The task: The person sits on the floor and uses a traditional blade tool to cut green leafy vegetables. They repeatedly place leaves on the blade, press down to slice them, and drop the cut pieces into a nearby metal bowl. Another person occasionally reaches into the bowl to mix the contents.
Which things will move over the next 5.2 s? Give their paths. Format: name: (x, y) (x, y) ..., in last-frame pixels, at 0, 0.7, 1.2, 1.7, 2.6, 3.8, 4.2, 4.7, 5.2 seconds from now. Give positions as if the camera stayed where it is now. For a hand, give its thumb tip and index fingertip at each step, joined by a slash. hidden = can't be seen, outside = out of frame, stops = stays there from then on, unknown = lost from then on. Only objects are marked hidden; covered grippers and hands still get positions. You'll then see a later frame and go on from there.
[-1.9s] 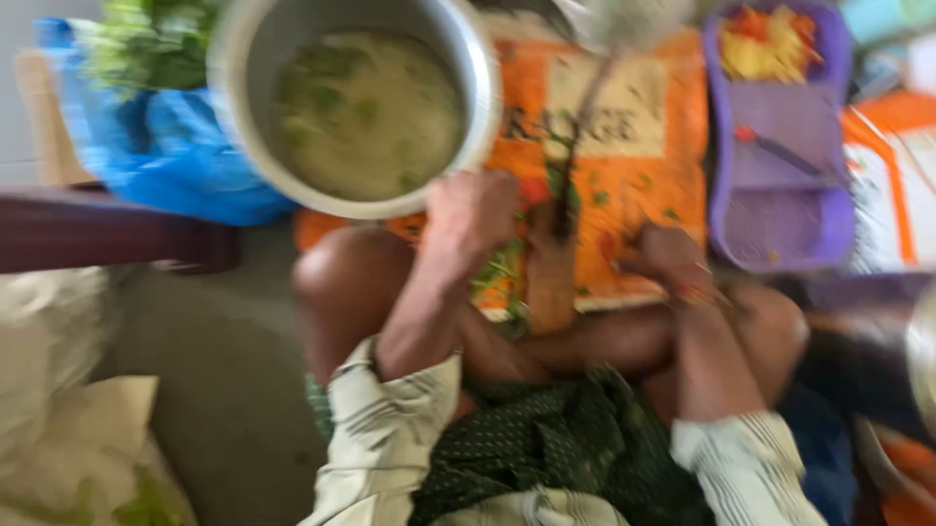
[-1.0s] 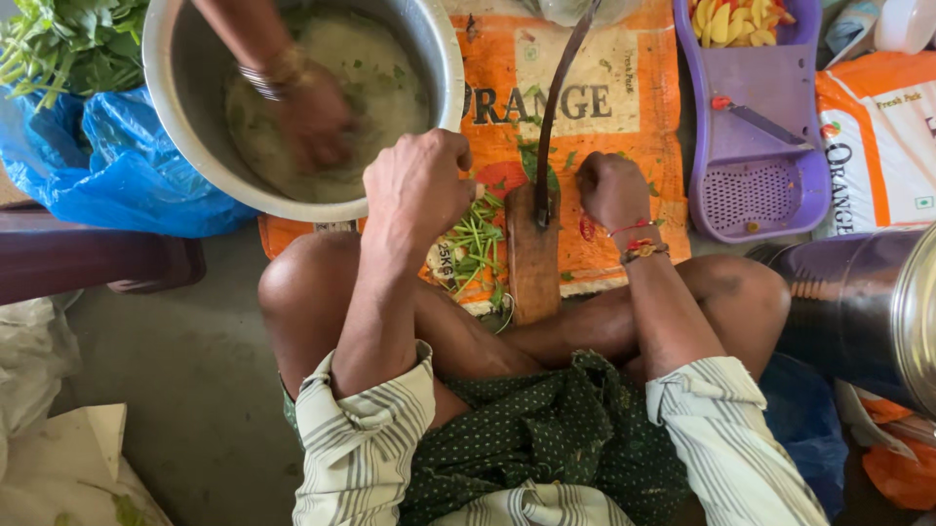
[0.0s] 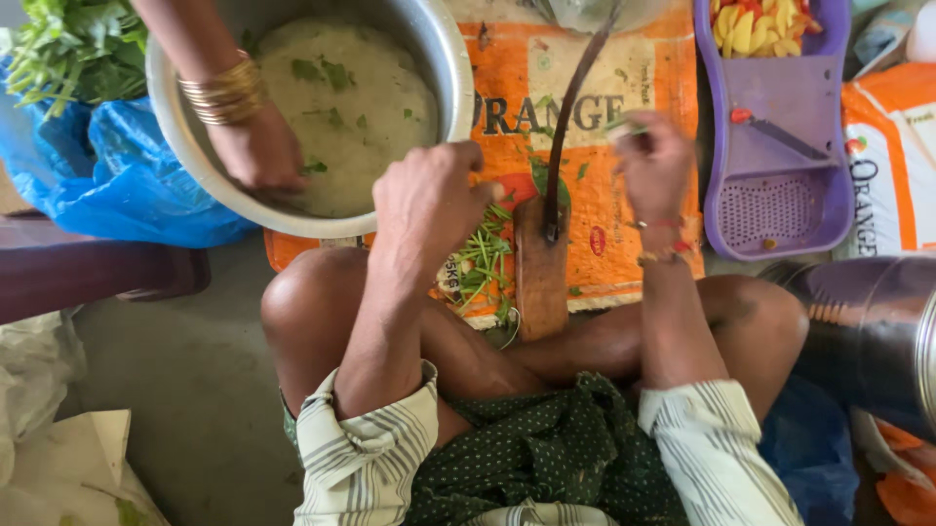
curved blade cutter on wooden base: (546, 238) (546, 238) (546, 238) (546, 238) (546, 238) (554, 231) (574, 244) (579, 261) (577, 274)
left hand: (499, 195)/(474, 172) (512, 212)/(498, 189) (507, 220)/(506, 208) (521, 232)/(522, 217) (526, 226)/(527, 202) (551, 205)/(544, 191) (556, 202)/(552, 189) (559, 211)/(569, 205) (556, 235)/(556, 224)
right hand: (619, 126)/(625, 115) (663, 201)/(672, 179) (594, 200)/(599, 181) (467, 284)/(463, 255) (470, 255)/(476, 249) (621, 18)/(625, 2) (671, 225)/(679, 200) (692, 325)/(720, 294) (682, 290)/(692, 313)

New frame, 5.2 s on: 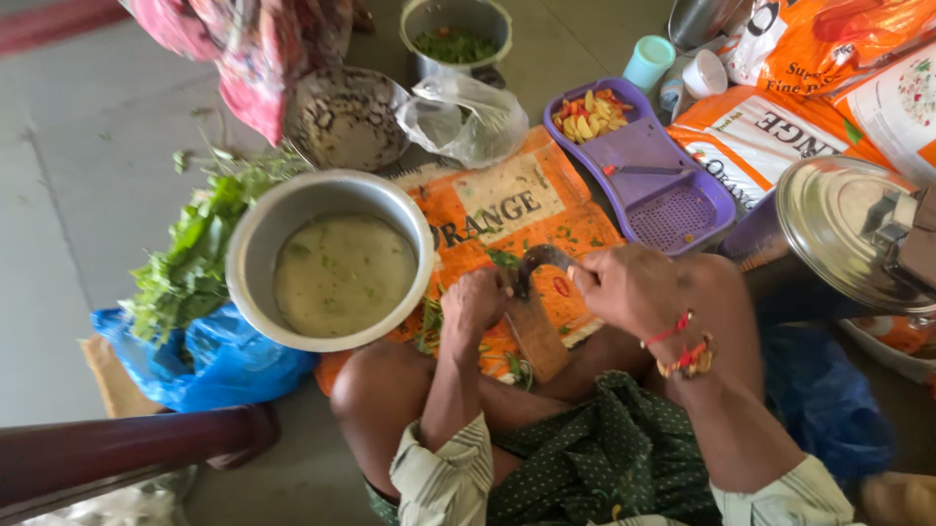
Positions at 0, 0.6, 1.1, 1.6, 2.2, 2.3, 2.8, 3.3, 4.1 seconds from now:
curved blade cutter on wooden base: (531, 304) (569, 306) (561, 247) (535, 246) (519, 261) (514, 261) (453, 309) outside outside
left hand: (508, 290)/(507, 285) (560, 299)/(543, 320) (531, 247)/(546, 248) (493, 240)/(518, 263) (463, 244)/(488, 247) (461, 245)/(485, 249) (403, 274)/(428, 284) outside outside
right hand: (571, 267)/(592, 280) (632, 188)/(645, 201) (721, 65)/(725, 100) (629, 129)/(655, 185) (573, 307)/(581, 312) (569, 307)/(577, 310) (574, 300)/(578, 310) (543, 264)/(543, 277) (507, 286)/(509, 293)

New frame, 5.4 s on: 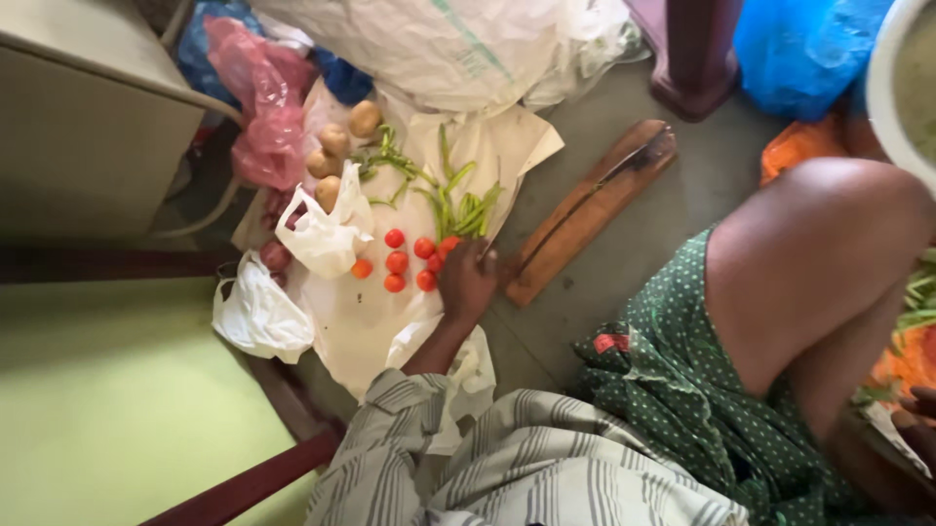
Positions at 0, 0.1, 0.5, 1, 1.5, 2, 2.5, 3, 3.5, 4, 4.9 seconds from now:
left hand: (494, 251)/(489, 242) (489, 263)/(484, 250) (491, 259)/(490, 247) (643, 265)/(622, 231) outside outside outside outside outside outside outside

